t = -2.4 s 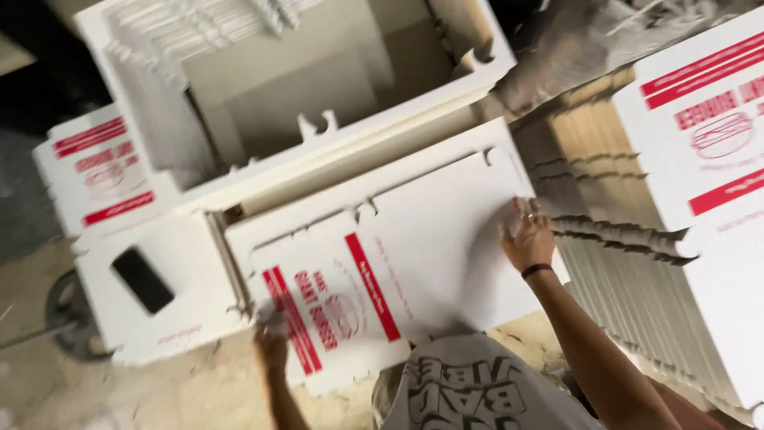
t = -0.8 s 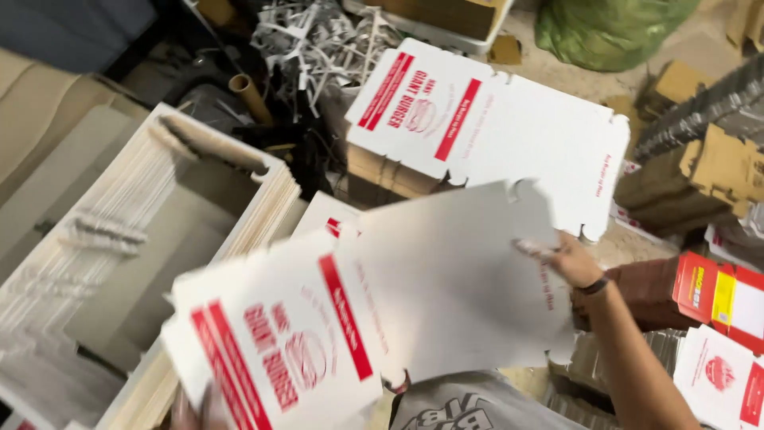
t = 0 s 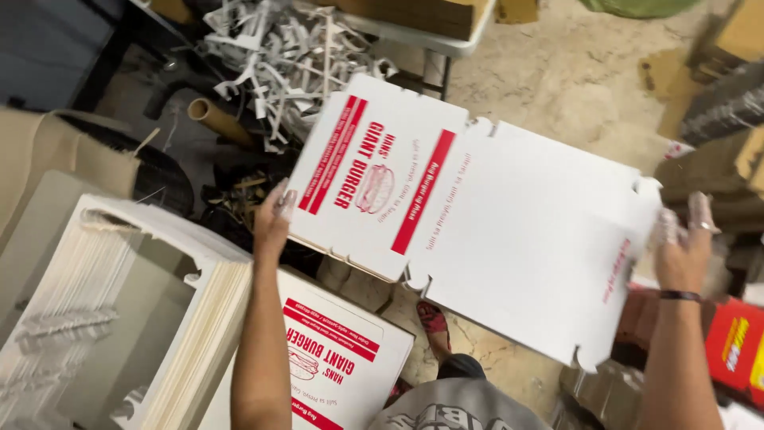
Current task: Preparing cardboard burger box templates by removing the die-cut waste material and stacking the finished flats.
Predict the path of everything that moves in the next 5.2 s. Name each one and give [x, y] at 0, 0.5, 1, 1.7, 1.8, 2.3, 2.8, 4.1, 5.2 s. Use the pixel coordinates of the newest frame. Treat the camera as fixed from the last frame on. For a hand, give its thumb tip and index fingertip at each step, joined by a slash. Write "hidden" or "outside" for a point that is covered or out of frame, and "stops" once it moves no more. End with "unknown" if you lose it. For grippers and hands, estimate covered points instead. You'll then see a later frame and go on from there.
white die-cut burger box flats: [472, 221] [476, 215] [434, 232] stops
white burger box sheets with waste border: [316, 364] [316, 364] [316, 364] [278, 429] outside outside outside outside outside
left hand: [292, 194]/[288, 179] [288, 209]/[283, 195] [297, 330]/[273, 321] outside outside outside outside outside outside
right hand: [662, 212]/[695, 194] [669, 184]/[670, 189] [376, 322]/[362, 313] [384, 303]/[388, 289] [387, 304]/[388, 290] [374, 317]/[384, 302] [370, 319]/[383, 294] outside outside

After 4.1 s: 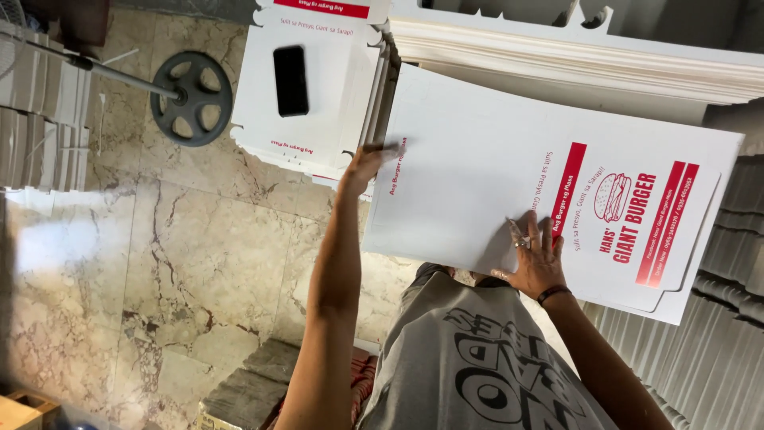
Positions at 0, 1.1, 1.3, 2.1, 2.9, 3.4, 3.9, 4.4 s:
white burger box sheets with waste border: [543, 191] [523, 189] [528, 191] [528, 186] [535, 220] [554, 209] [572, 206] [518, 211]
left hand: [398, 153]/[399, 148] [393, 205]/[377, 195] [394, 207]/[372, 187] [369, 251]/[375, 228] [373, 249]/[361, 233] [645, 293]/[638, 227] [612, 283]/[623, 230] [630, 177]/[643, 138]
right hand: [491, 273]/[509, 221] [497, 272]/[508, 224] [490, 272]/[508, 225] [634, 323]/[580, 299] [646, 322]/[635, 312] [669, 319]/[656, 334] [693, 312]/[679, 346] [701, 216]/[695, 239]

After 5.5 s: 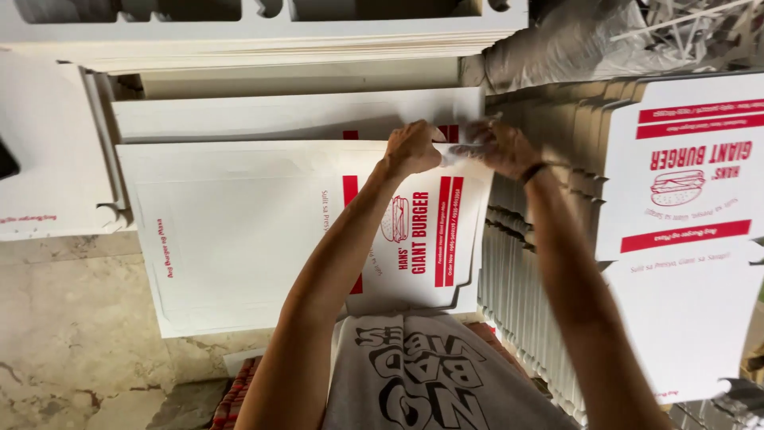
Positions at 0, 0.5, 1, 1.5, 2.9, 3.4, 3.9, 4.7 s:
white burger box sheets with waste border: [310, 233] [304, 226] [330, 222] [343, 224] [330, 214] [339, 213] [339, 217] [338, 219]
left hand: [432, 155]/[443, 140] [432, 225]/[456, 184] [421, 223]/[441, 188] [430, 220]/[454, 174] [332, 284]/[377, 287] [325, 287]/[373, 275] [340, 284]/[381, 253] [338, 280]/[382, 255]
right hand: [460, 154]/[473, 129] [448, 150]/[462, 142] [425, 148]/[430, 143] [433, 134]/[431, 130] [356, 289]/[357, 288] [358, 285]/[360, 284] [348, 293]/[338, 316] [342, 293]/[341, 298]

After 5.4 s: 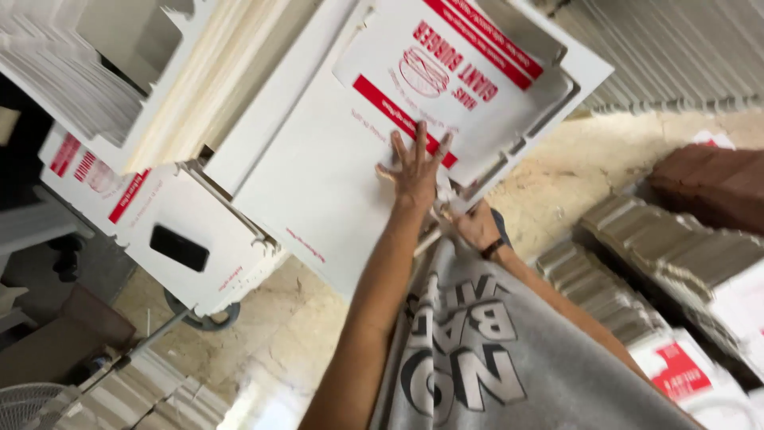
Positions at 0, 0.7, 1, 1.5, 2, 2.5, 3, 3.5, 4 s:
white burger box sheets with waste border: [392, 137] [383, 118] [387, 121] [393, 129] [391, 136] [393, 133] [390, 159] stops
left hand: [425, 189]/[449, 138] [494, 107]/[512, 77] [505, 104]/[523, 75] [533, 135]/[534, 116] [529, 139]/[525, 108] [355, 248]/[354, 206] [348, 267]/[363, 223] [346, 260]/[365, 219] [358, 236]/[364, 216]
right hand: [440, 203]/[445, 186] [573, 54]/[570, 62] [572, 52]/[587, 45] [614, 22]/[602, 18] outside/[602, 7] [454, 221]/[446, 206] [388, 280]/[377, 268] [367, 280]/[373, 289] [372, 275]/[375, 276]

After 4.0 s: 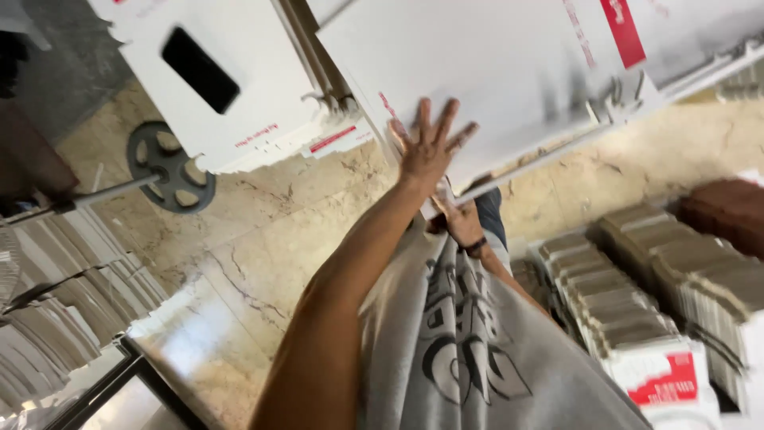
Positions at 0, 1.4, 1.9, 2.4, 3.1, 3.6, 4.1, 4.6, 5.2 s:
white burger box sheets with waste border: [531, 66] outside [503, 17] [498, 25] [511, 13] [497, 16] [507, 8] [503, 11] outside
left hand: [445, 151]/[477, 125] outside [427, 158]/[419, 140] [402, 187]/[408, 178] [422, 161]/[390, 176] outside [724, 13]/outside [714, 32]/outside [720, 33]/outside
right hand: [440, 203]/[439, 206] outside outside outside outside outside outside outside [714, 46]/[696, 74]

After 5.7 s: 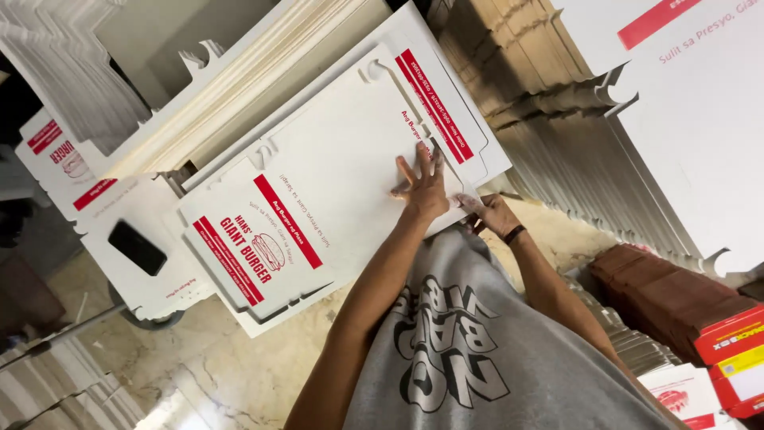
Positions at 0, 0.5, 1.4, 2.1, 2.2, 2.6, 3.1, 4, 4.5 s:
white burger box sheets with waste border: [316, 197] [313, 198] [314, 203] [314, 201] [315, 200] [310, 200] [316, 205] [313, 208] [305, 209]
left hand: [451, 202]/[437, 156] [439, 207]/[444, 170] [434, 209]/[433, 158] [421, 195]/[431, 157] [418, 197]/[428, 157] [425, 192]/[434, 157] [405, 204]/[422, 185] [339, 264]/[326, 226] [338, 265]/[332, 217]
right hand: [459, 199]/[466, 219] [460, 205]/[478, 201] [454, 207]/[454, 211] [464, 199]/[463, 215] [464, 198]/[467, 212] [462, 203]/[464, 218] [476, 193]/[475, 208] [367, 258]/[371, 270] [330, 266]/[338, 301]

